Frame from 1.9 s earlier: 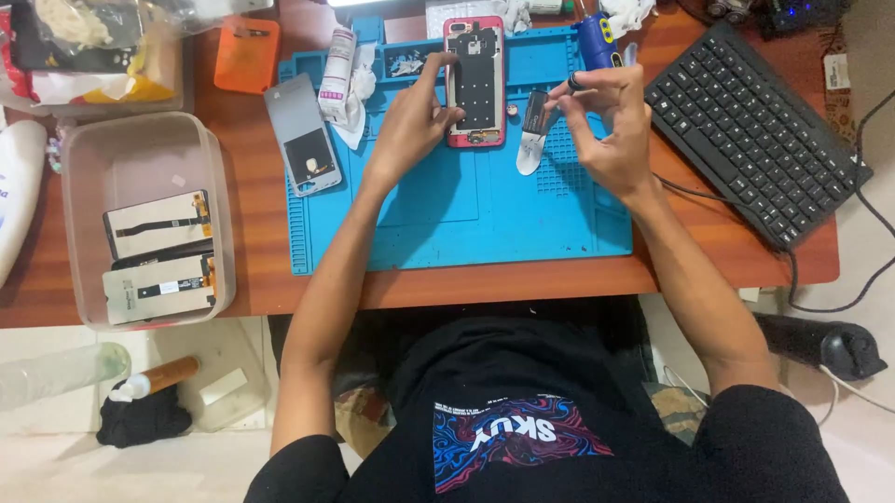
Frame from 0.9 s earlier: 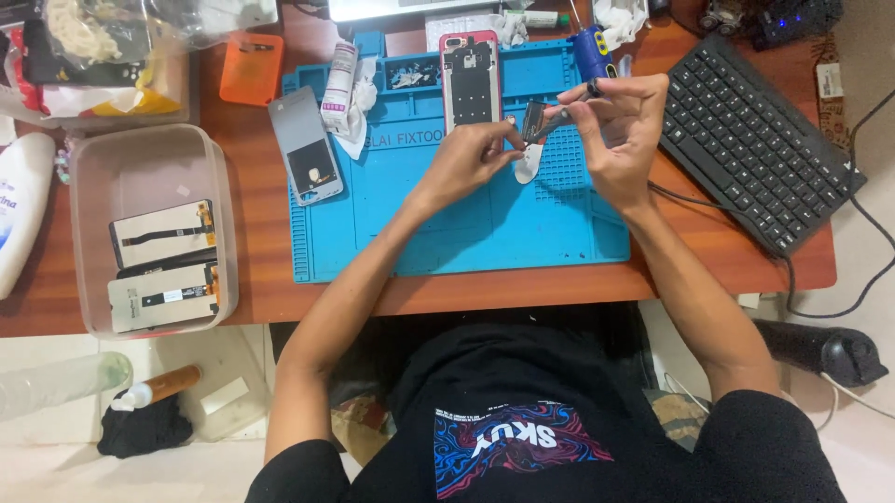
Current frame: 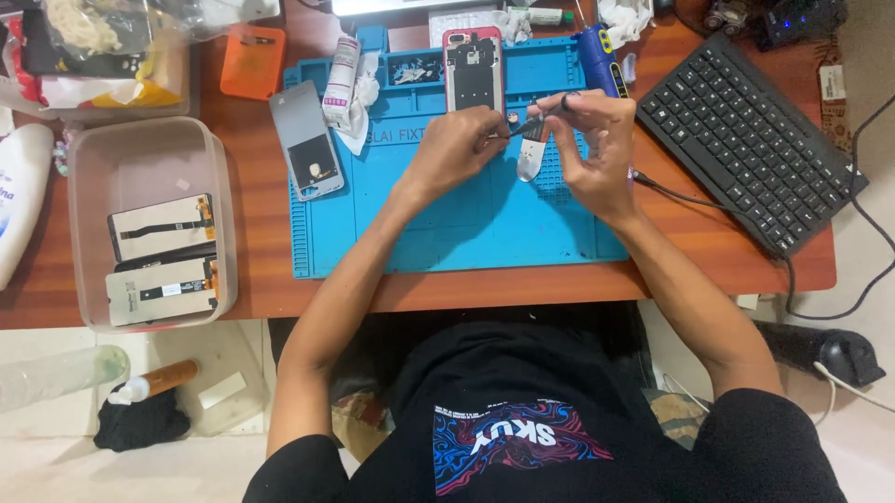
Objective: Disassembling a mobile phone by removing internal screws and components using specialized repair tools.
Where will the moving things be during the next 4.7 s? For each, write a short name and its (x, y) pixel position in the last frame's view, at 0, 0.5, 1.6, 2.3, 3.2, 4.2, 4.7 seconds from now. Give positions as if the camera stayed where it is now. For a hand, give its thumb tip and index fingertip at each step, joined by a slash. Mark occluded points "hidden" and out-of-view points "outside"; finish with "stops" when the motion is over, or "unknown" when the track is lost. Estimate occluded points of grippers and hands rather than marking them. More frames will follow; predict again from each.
gray precision screwdriver: (536, 120) (509, 108) (452, 102) (498, 70) (493, 81) (490, 106) (477, 119)
left hand: (504, 142)/(503, 140) (449, 106)/(435, 83) (459, 111)/(446, 124) (469, 112)/(469, 111) (476, 115)/(472, 116) (471, 125)/(461, 111) (470, 130)/(458, 109)
right hand: (550, 122)/(572, 101) (518, 116)/(531, 93) (456, 128)/(456, 104) (512, 59)/(539, 41) (503, 78)/(518, 58) (496, 117)/(511, 95) (482, 136)/(489, 113)

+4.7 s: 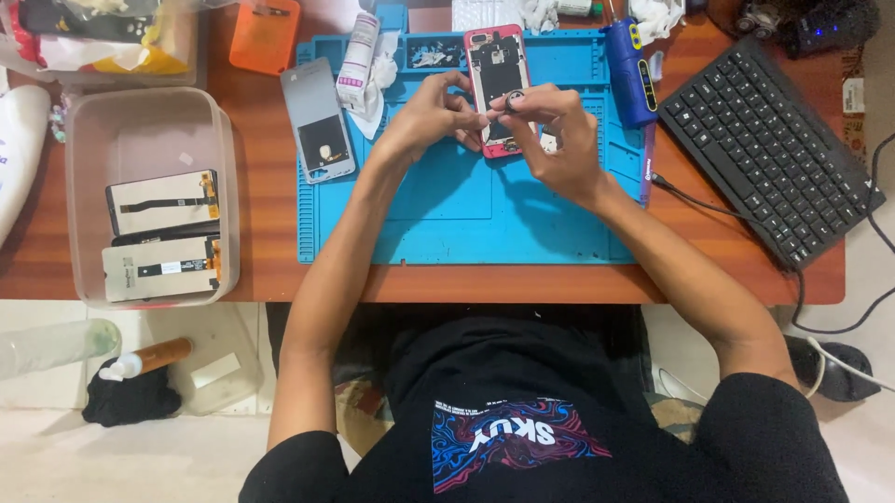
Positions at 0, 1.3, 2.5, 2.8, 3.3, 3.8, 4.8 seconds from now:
gray precision screwdriver: (503, 109) (505, 125) (599, 81) (584, 86) (582, 88) (586, 94) (591, 87)
pry tool with black-red handle and metal blade: (548, 141) (548, 141) (548, 141) (548, 141) (548, 141) (567, 121) (571, 121)
left hand: (490, 120)/(479, 97) (490, 118)/(479, 96) (474, 102)/(475, 82) (471, 101)/(472, 34) (492, 94)/(504, 96) stops
right hand: (506, 127)/(517, 104) (493, 135)/(519, 124) (598, 80)/(602, 69) (586, 90)/(590, 80) (582, 91)/(586, 77) (585, 91)/(591, 78) (580, 93)/(583, 82)

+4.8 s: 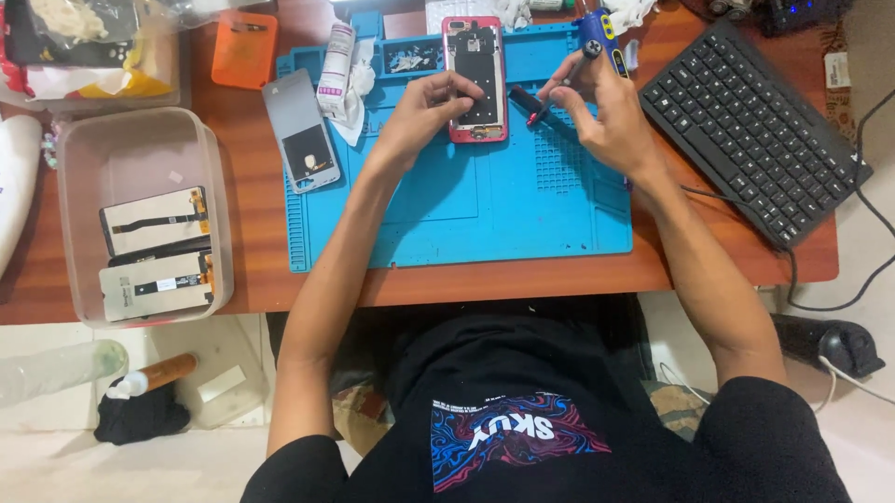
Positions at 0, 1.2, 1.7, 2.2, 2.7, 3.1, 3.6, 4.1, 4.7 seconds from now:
gray precision screwdriver: (565, 81) (580, 73) (549, 86) (542, 90) (540, 88) (541, 89) (539, 90) (538, 94) (513, 94)
pry tool with black-red handle and metal blade: (543, 116) (562, 121) stops
left hand: (471, 98)/(481, 98) (457, 86)/(467, 86) (474, 112)/(481, 99) (478, 117)/(483, 108) (466, 114)/(474, 121) (465, 106)/(475, 116) (480, 120)/(476, 116) (480, 115)/(475, 115) (475, 114)/(463, 67)
right hand: (554, 87)/(557, 77) (569, 79)/(572, 72) (543, 88)/(549, 76) (533, 91)/(538, 79) (535, 89)/(538, 79) (535, 89)/(539, 77) (529, 93)/(532, 82) (529, 95)/(536, 84) (506, 107)/(532, 69)

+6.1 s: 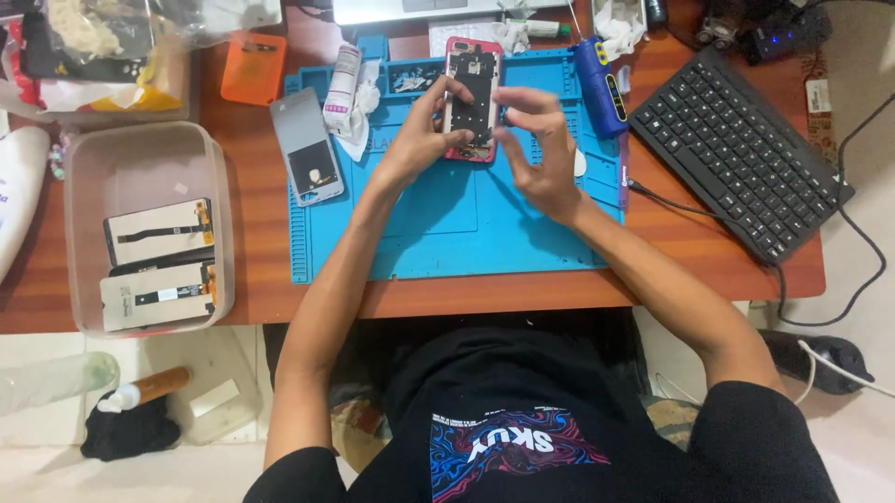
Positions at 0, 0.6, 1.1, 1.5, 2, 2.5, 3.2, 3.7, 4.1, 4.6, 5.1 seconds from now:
gray precision screwdriver: (501, 115) (504, 123) (492, 137) (502, 129) (535, 106) (534, 108) (531, 101) stops
left hand: (475, 132)/(468, 103) (477, 129)/(470, 101) (475, 132)/(474, 100) (475, 130)/(475, 100) (474, 114)/(471, 97) (469, 114)/(479, 104) (490, 128)/(490, 124) (487, 121)/(486, 125) (483, 119)/(482, 128) stops
right hand: (495, 131)/(509, 118) (502, 132)/(517, 121) (489, 147)/(501, 135) (494, 144)/(515, 126) (529, 103)/(528, 94) (525, 103)/(527, 96) (532, 98)/(537, 85) (542, 92)/(544, 81) (550, 82)/(551, 75) (545, 89)/(547, 80) (541, 91)/(542, 83)

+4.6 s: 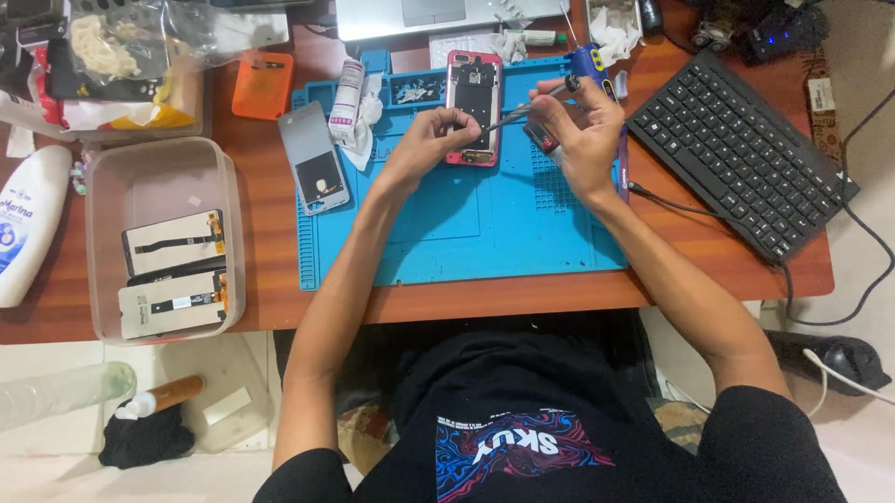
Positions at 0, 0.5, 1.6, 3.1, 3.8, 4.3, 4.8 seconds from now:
opened red phone: (473, 109) (473, 109) (473, 109) (480, 152) stops
left hand: (480, 128)/(481, 137) (476, 126)/(477, 135) (475, 125)/(474, 137) (479, 155)/(492, 105) (492, 143)/(484, 104) stops
right hand: (538, 97)/(539, 88) (534, 99)/(535, 91) (537, 99)/(546, 99) (544, 118)/(560, 103) (546, 119)/(560, 105) (539, 120)/(553, 105) (543, 119)/(554, 103)

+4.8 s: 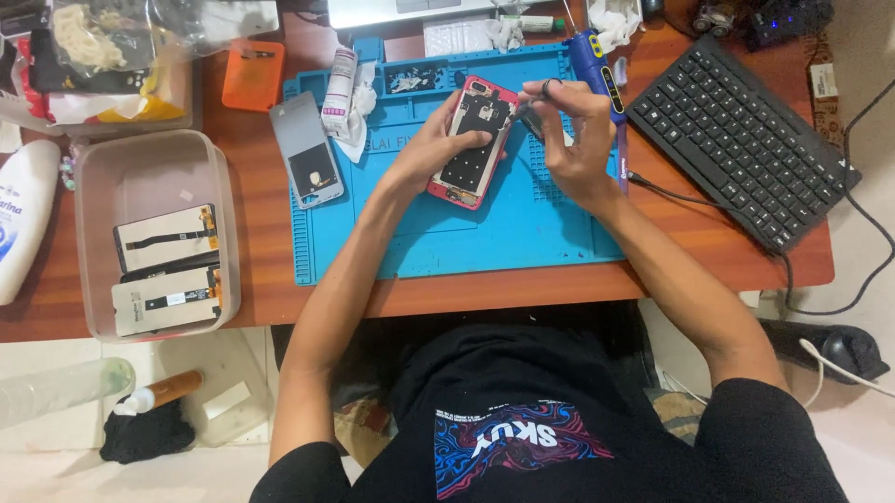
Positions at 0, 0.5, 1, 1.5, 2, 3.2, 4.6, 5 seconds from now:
gray precision screwdriver: (531, 101) (533, 102) (531, 103) (530, 103) (528, 105) (536, 97) (547, 89) (546, 90)
left hand: (490, 133)/(483, 95) (489, 132)/(479, 94) (489, 135)/(476, 93) (487, 134)/(459, 88) (489, 134)/(481, 94) (489, 129)/(477, 89) (492, 121)/(491, 116) (495, 127)/(492, 123)
right hand: (542, 108)/(553, 91) (544, 105)/(559, 90) (543, 102)/(551, 90) (544, 105)/(550, 91) (538, 111)/(545, 100) (531, 102)/(563, 66) (556, 74)/(566, 67) (554, 75)/(563, 68)

